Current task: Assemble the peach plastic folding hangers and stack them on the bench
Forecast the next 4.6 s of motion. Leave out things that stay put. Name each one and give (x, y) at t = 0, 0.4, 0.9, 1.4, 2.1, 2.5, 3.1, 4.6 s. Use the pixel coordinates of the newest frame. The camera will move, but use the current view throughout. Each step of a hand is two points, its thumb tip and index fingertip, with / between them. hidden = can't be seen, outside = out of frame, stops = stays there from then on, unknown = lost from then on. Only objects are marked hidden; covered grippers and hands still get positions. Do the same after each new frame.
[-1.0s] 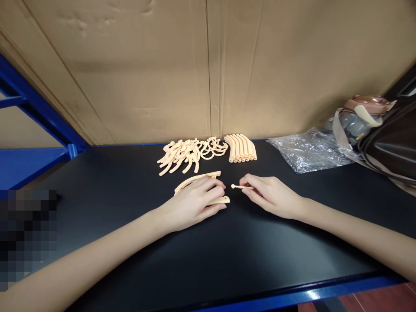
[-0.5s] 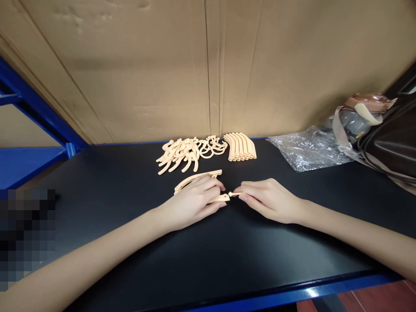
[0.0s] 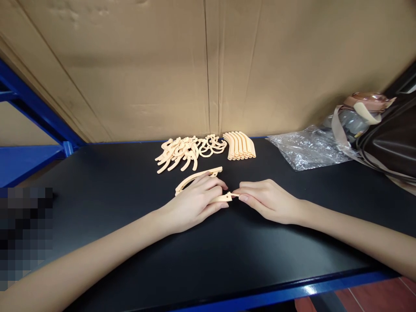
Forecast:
peach plastic folding hanger: (199, 178) (199, 179) (199, 178) (201, 180) (210, 199) (207, 202) (208, 204) (239, 209)
peach hanger end piece: (238, 196) (238, 197) (237, 197) (238, 200) (247, 196) (234, 193) (226, 206) (224, 197)
left hand: (226, 205)/(225, 204) (227, 206)/(219, 208) (226, 205)/(220, 208) (226, 207)/(225, 205) (218, 193)/(219, 188) (213, 185)/(218, 184) (208, 179)/(214, 178) (215, 200)/(226, 182)
right hand: (240, 198)/(238, 205) (240, 200)/(236, 204) (240, 203)/(234, 204) (240, 206)/(233, 200) (245, 206)/(241, 208) (245, 213)/(238, 214) (242, 236)/(237, 220) (249, 183)/(245, 185)

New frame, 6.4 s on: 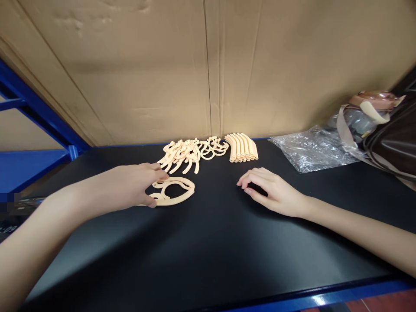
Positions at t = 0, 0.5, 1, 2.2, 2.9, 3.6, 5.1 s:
pair of peach hanger end pieces: hidden hidden (169, 161) (170, 159) (169, 157) (212, 163) (229, 196)
left hand: (155, 201)/(168, 185) (156, 192)/(169, 177) (156, 193)/(169, 176) (173, 162)/(162, 163) (167, 162)/(160, 168) (195, 173)/(194, 178) (225, 209)/(227, 202)
right hand: (247, 190)/(244, 192) (247, 192)/(242, 194) (247, 192)/(242, 195) (247, 193)/(243, 196) (247, 193)/(243, 196) (246, 191)/(240, 162) (243, 195)/(248, 196)

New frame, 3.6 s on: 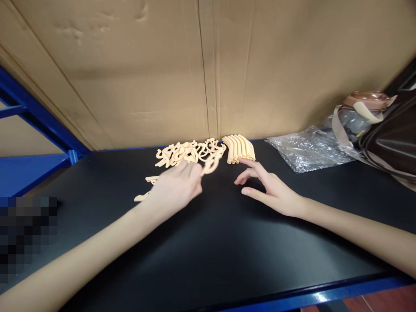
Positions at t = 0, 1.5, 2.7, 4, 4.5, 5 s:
pair of peach hanger end pieces: (209, 165) (227, 197) (226, 189) stops
left hand: (192, 175)/(192, 180) (222, 210)/(225, 203) (214, 197)/(219, 195) stops
right hand: (243, 192)/(237, 163) (240, 196)/(245, 197) (241, 187)/(241, 188) (254, 160)/(250, 160) (249, 141)/(245, 143) (249, 142)/(245, 142)

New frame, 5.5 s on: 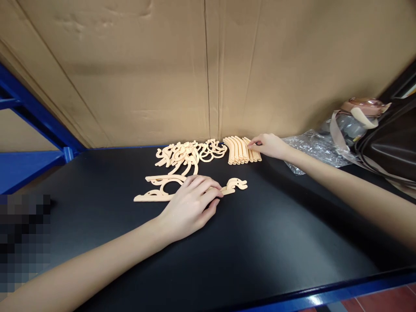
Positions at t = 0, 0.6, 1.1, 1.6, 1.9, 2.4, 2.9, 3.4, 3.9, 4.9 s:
pair of curved peach hanger arms: (254, 148) (256, 149) (259, 150) (261, 150) (266, 149) (264, 150) (259, 146) (259, 149) (257, 149) (268, 151)
left hand: (217, 199)/(223, 200) (217, 199)/(223, 200) (217, 198)/(221, 200) (217, 199)/(222, 200) (217, 199)/(222, 201) (217, 199)/(222, 201) (217, 199)/(222, 201) (217, 199)/(222, 202) (216, 200)/(222, 201) (218, 203)/(229, 192)
right hand: (251, 146)/(248, 146) (257, 146)/(254, 141) (266, 144)/(260, 139) (264, 144)/(260, 143) (266, 146)/(264, 145) (260, 149)/(266, 153) (262, 145)/(264, 146) (258, 146)/(260, 146) (257, 147)/(259, 145) (265, 145)/(267, 141)

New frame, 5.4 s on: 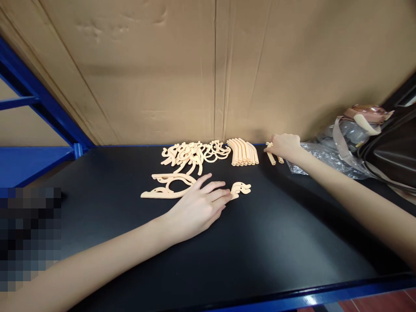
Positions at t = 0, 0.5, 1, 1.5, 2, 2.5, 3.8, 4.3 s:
pair of peach hanger end pieces: (235, 191) (249, 217) (250, 220) (246, 222) stops
pair of curved peach hanger arms: (274, 154) (273, 153) (273, 151) (243, 192) (240, 189) (242, 185) stops
left hand: (224, 205)/(235, 198) (235, 235)/(247, 225) (236, 234)/(247, 226) (224, 201)/(230, 193) (225, 199)/(227, 194) (224, 196)/(223, 197) (218, 195)/(227, 192) (228, 209)/(234, 200)

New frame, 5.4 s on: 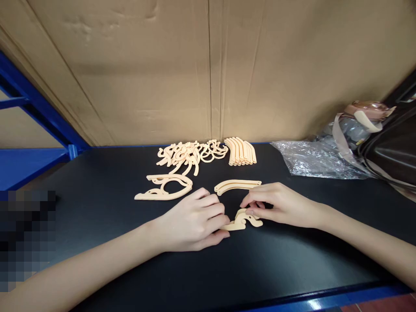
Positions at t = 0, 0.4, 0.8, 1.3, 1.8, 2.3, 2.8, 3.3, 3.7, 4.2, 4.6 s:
peach plastic hanger hook: (207, 156) (207, 156) (207, 156) (204, 157) (212, 180) (214, 178) (224, 177) (227, 173) (243, 172) (250, 165) (247, 168)
left hand: (229, 231)/(226, 225) (230, 230)/(227, 221) (226, 219)/(226, 212) (224, 214)/(224, 212) (223, 215)/(223, 215) (222, 213)/(220, 214) (212, 189)/(218, 180) (228, 197)/(227, 196) (239, 197)/(245, 189) (224, 196)/(216, 195) (225, 194)/(219, 195)
right hand: (248, 213)/(244, 212) (247, 190)/(243, 190) (215, 163)/(217, 164) (211, 159)/(211, 162) (209, 175)/(219, 173) (214, 175)/(221, 175) (229, 168)/(230, 167) (242, 186)/(233, 174) (246, 181)/(239, 180) (256, 164)/(247, 166) (252, 168)/(243, 170)

